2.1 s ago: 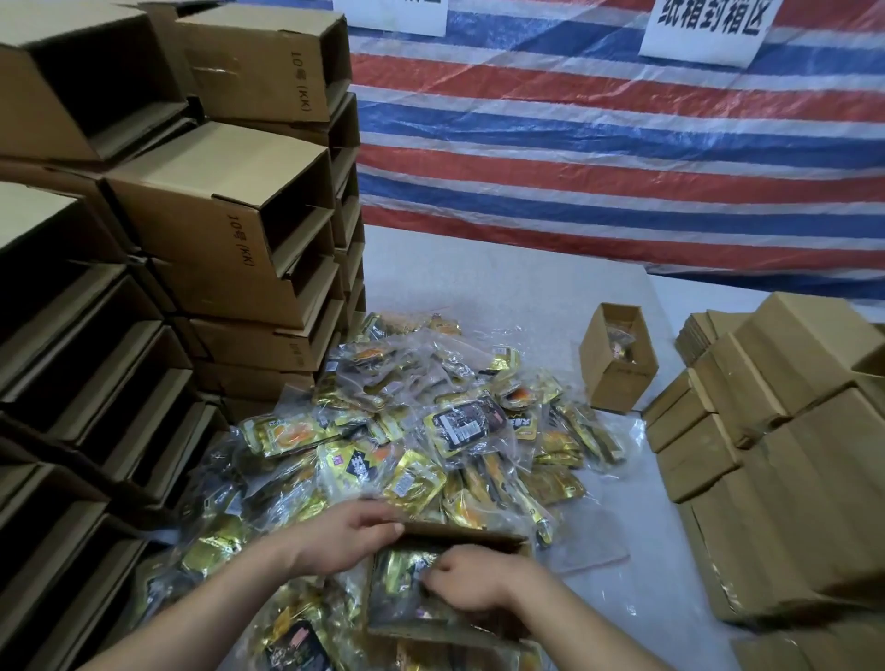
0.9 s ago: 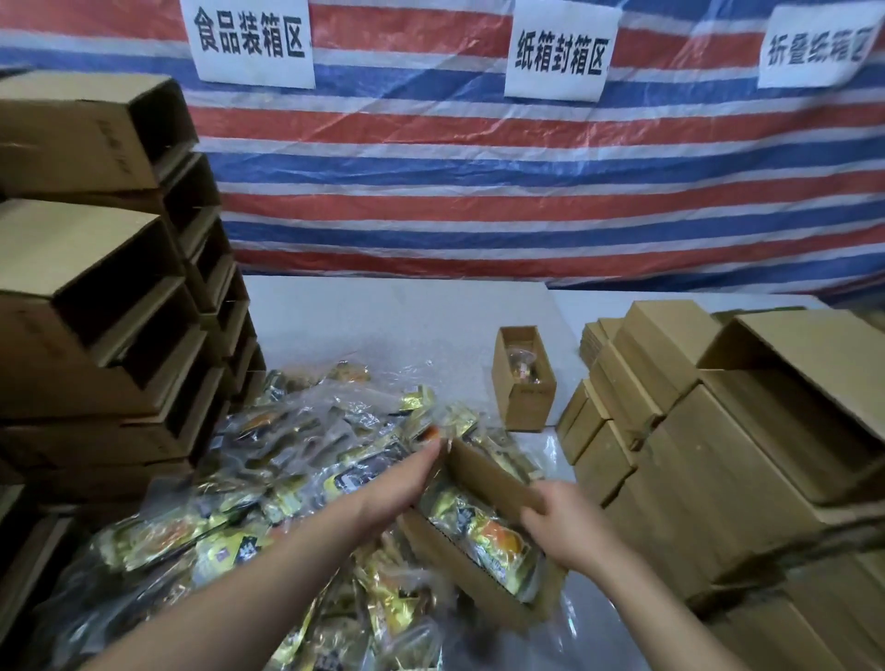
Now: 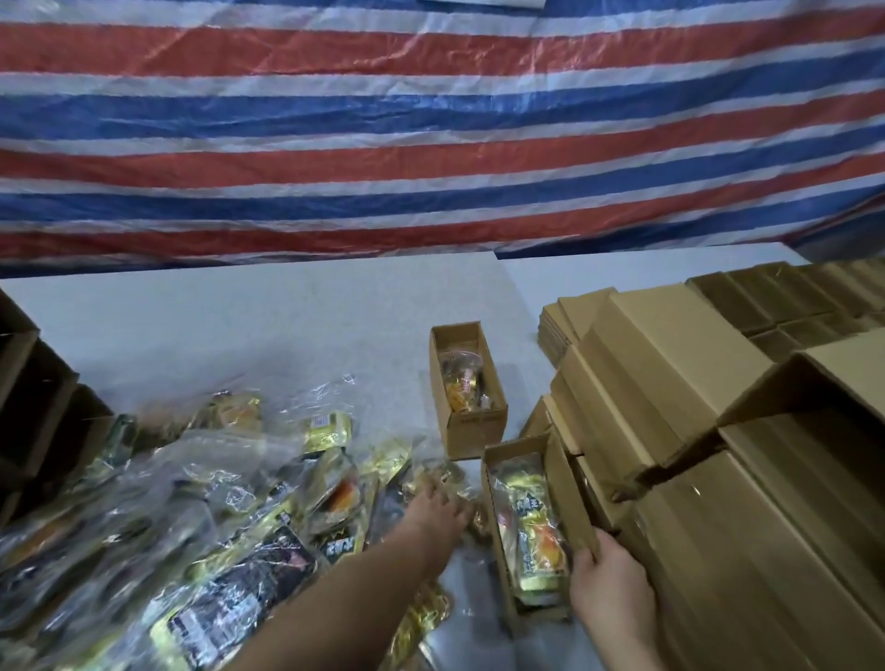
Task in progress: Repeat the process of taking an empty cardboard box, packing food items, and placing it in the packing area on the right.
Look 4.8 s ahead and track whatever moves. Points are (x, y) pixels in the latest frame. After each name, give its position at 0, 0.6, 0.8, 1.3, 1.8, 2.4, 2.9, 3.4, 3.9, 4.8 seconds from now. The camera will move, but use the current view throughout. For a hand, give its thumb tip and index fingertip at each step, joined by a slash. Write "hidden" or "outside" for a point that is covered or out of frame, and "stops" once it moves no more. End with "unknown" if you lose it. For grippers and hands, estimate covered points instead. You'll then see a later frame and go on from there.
open cardboard box: (536, 526) (503, 511) (501, 505) (497, 512) (503, 518) (489, 526) outside stops
clear bag of gold snack packets: (531, 533) (506, 514) (504, 508) (502, 505) (515, 499) (502, 499) (479, 554) stops
clear bag of gold snack packets: (445, 491) (423, 515) stops
left hand: (439, 556)/(473, 493) (366, 551)/(420, 500) (377, 563)/(418, 506) (387, 595)/(405, 534) (348, 606)/(358, 546) (291, 592)/(299, 549) (143, 566)/(162, 510) outside unknown
right hand: (583, 543)/(575, 534) (547, 514)/(542, 529) (548, 506)/(547, 518) (540, 497)/(549, 504) (566, 501)/(561, 505) (543, 490)/(557, 495) (408, 430)/(403, 435) outside unknown

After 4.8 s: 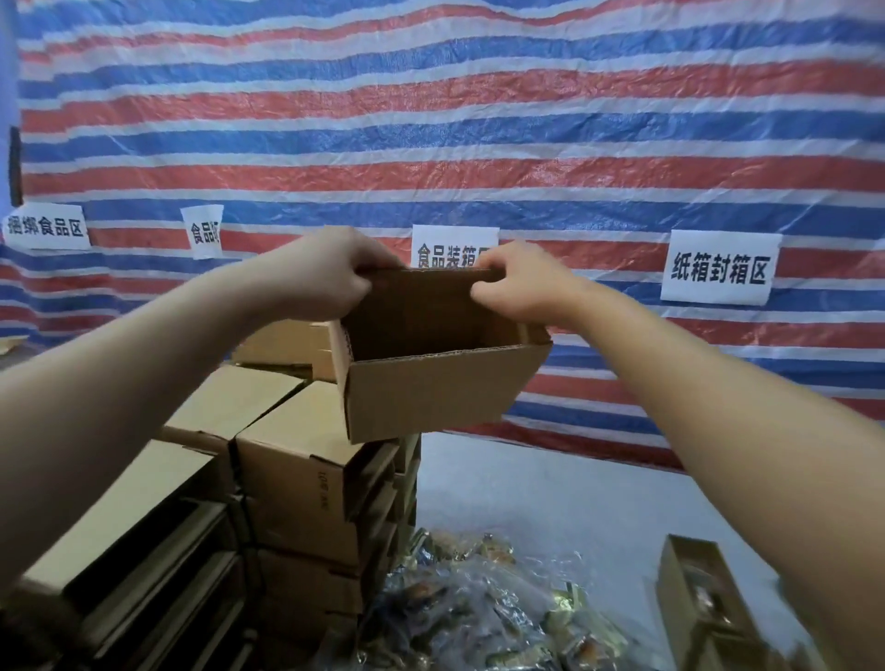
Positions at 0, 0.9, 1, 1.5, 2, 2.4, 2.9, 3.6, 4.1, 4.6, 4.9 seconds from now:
open cardboard box: (436, 353) outside outside outside outside outside outside outside outside outside outside
clear bag of black and gold snack packets: outside outside outside outside outside outside outside (621, 600) (669, 637) outside outside
left hand: (372, 272)/(413, 264) outside outside outside outside outside outside/(535, 659) (626, 629)/(625, 585) (670, 632)/(638, 561) outside outside
right hand: (473, 287)/(468, 297) outside outside outside outside outside outside (644, 608)/(630, 605) (665, 588)/(623, 586) outside outside

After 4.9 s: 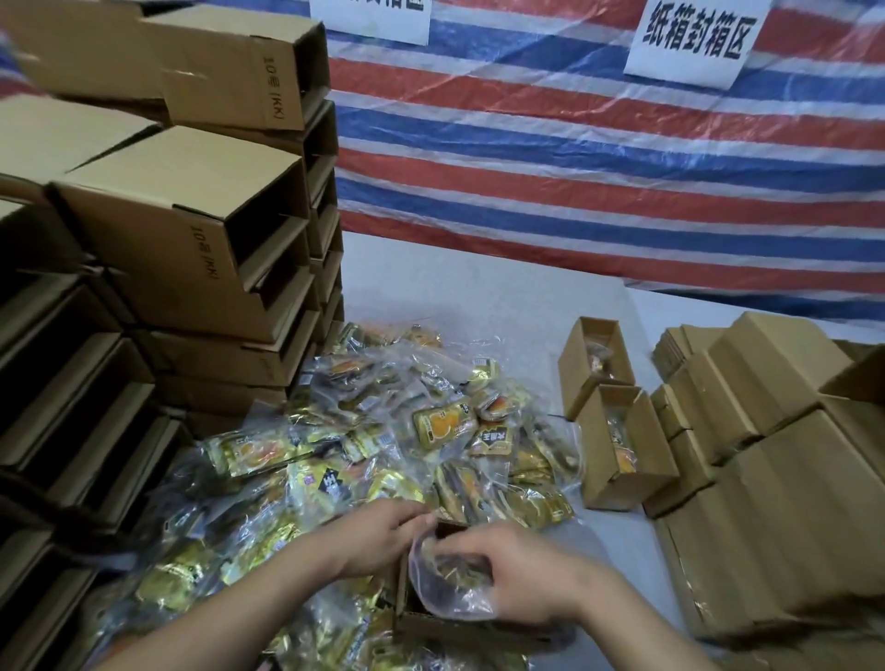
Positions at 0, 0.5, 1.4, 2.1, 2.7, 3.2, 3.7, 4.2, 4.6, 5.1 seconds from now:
open cardboard box: (470, 592) (480, 600) (468, 579) (469, 568) (469, 568) (469, 568) (469, 568) (484, 620) (476, 599) (474, 610)
clear bag of black and gold snack packets: (456, 578) (442, 600) (465, 598) (465, 598) (465, 598) (465, 598) (465, 598) (465, 598) hidden hidden
clear bag of gold snack packets: (445, 425) (445, 425) (445, 425) (445, 425) (456, 411) (490, 376) (604, 355) (547, 470) (453, 613) (429, 611)
left hand: (436, 514)/(428, 535) (445, 523)/(437, 540) (418, 513)/(419, 533) (469, 447)/(466, 443) (453, 448)/(451, 393) (492, 399)/(464, 360) (596, 343)/(579, 324) (446, 556)/(444, 544) (437, 530)/(446, 536) (434, 534)/(443, 540)
right hand: (442, 598)/(424, 557) (466, 615)/(422, 561) (482, 519)/(478, 500) (503, 522)/(499, 506) (548, 460)/(540, 460) (546, 416)/(540, 420) (598, 311)/(540, 326) (517, 515)/(515, 460) (453, 655)/(472, 620) (437, 634)/(431, 579)

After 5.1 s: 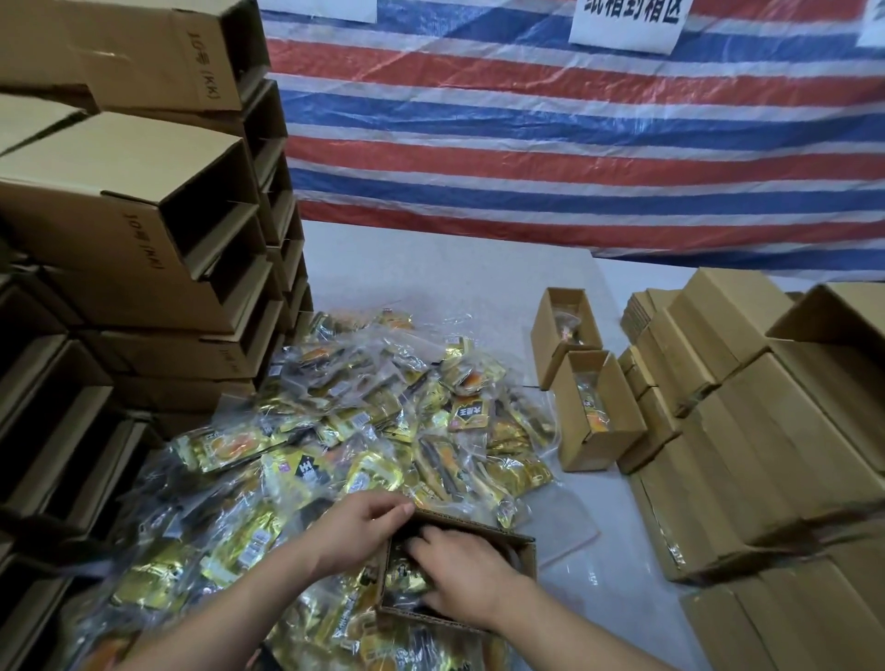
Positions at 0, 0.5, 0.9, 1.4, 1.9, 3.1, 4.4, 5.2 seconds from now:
open cardboard box: (456, 573) (460, 571) (463, 565) (508, 546) (646, 528) (636, 489) hidden hidden
open cardboard box: (166, 53) (166, 53) (166, 53) (166, 53) (166, 53) hidden (177, 64) (337, 26)
clear bag of gold snack packets: (412, 578) (425, 576) (452, 571) (505, 542) (647, 525) (630, 469) hidden hidden
left hand: (411, 504)/(421, 509) (418, 504)/(423, 520) (413, 496)/(420, 512) (472, 454)/(474, 449) (638, 519)/(616, 530) (573, 462)/(567, 467) (246, 39)/(199, 4) outside
right hand: (421, 598)/(413, 549) (433, 593)/(456, 594) (481, 513)/(479, 479) (533, 508)/(547, 525) (686, 529)/(687, 530) (659, 467)/(664, 463) (307, 84)/(324, 35) outside

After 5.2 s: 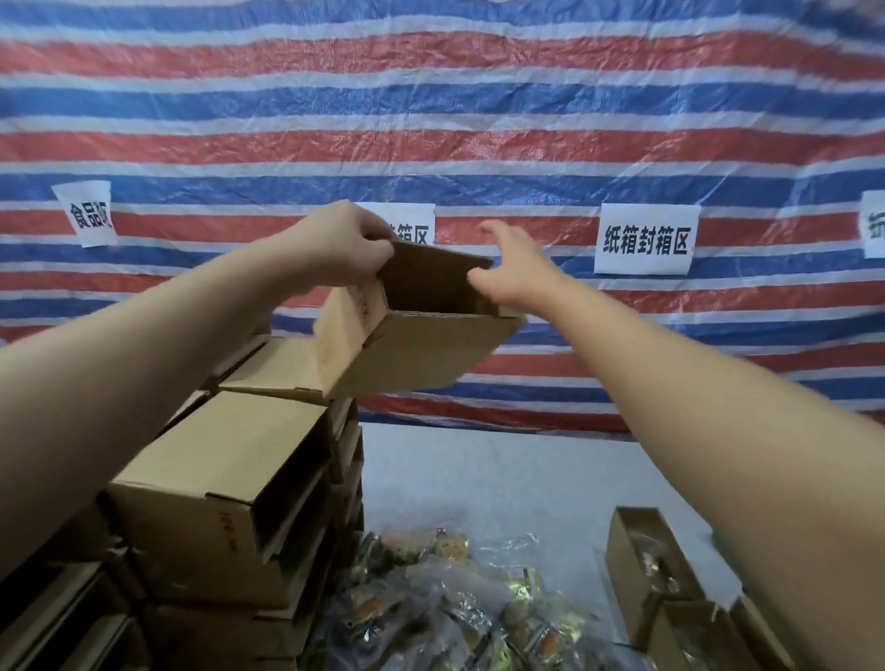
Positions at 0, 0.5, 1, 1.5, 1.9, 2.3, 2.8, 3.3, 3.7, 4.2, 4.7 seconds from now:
open cardboard box: (412, 318) outside outside outside outside outside outside outside outside outside outside
left hand: (382, 241)/(407, 250) (450, 635)/(469, 654) outside outside outside outside outside outside outside/(563, 599) outside outside
right hand: (473, 270)/(479, 226) (577, 664)/outside outside outside outside outside outside outside (578, 647)/(537, 640) outside outside

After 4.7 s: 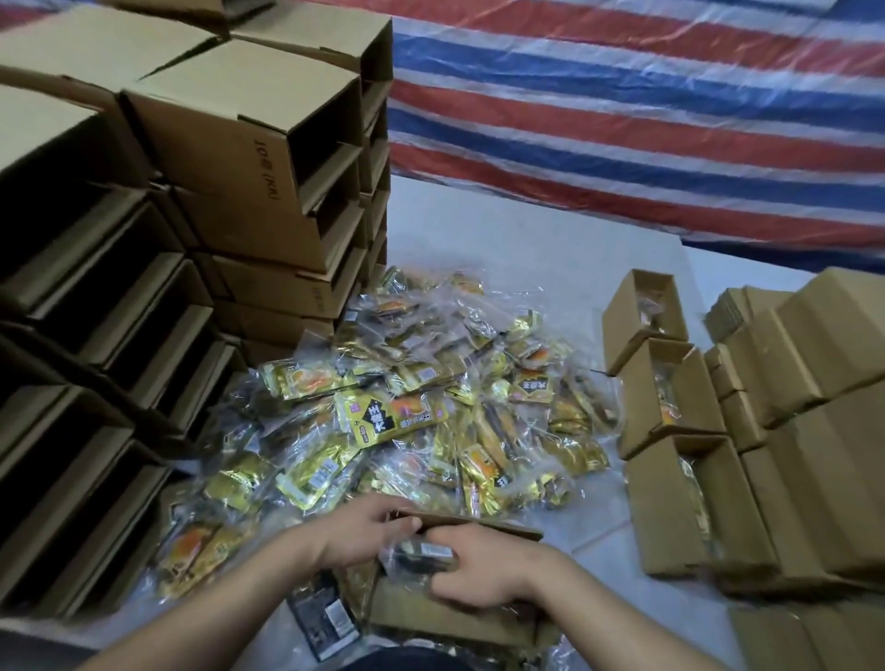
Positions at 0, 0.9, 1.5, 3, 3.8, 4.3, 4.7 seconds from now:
open cardboard box: (454, 581) (471, 555) (475, 572) hidden hidden (469, 597) (463, 597)
clear bag of gold snack packets: (422, 556) (433, 564) (458, 593) stops
clear bag of gold snack packets: (408, 473) (408, 473) (408, 473) (472, 422) (548, 378) (656, 338) (472, 532)
left hand: (420, 518)/(429, 521) (427, 501)/(429, 513) (433, 511)/(436, 519) (451, 407)/(437, 405) (549, 426)/(552, 388) (480, 467)/(478, 426) (434, 527)/(428, 543)
right hand: (429, 578)/(416, 565) (449, 583)/(451, 571) (484, 506)/(485, 530) (496, 420)/(488, 426) (535, 368)/(505, 372) (652, 295)/(604, 286) (470, 554)/(453, 537)

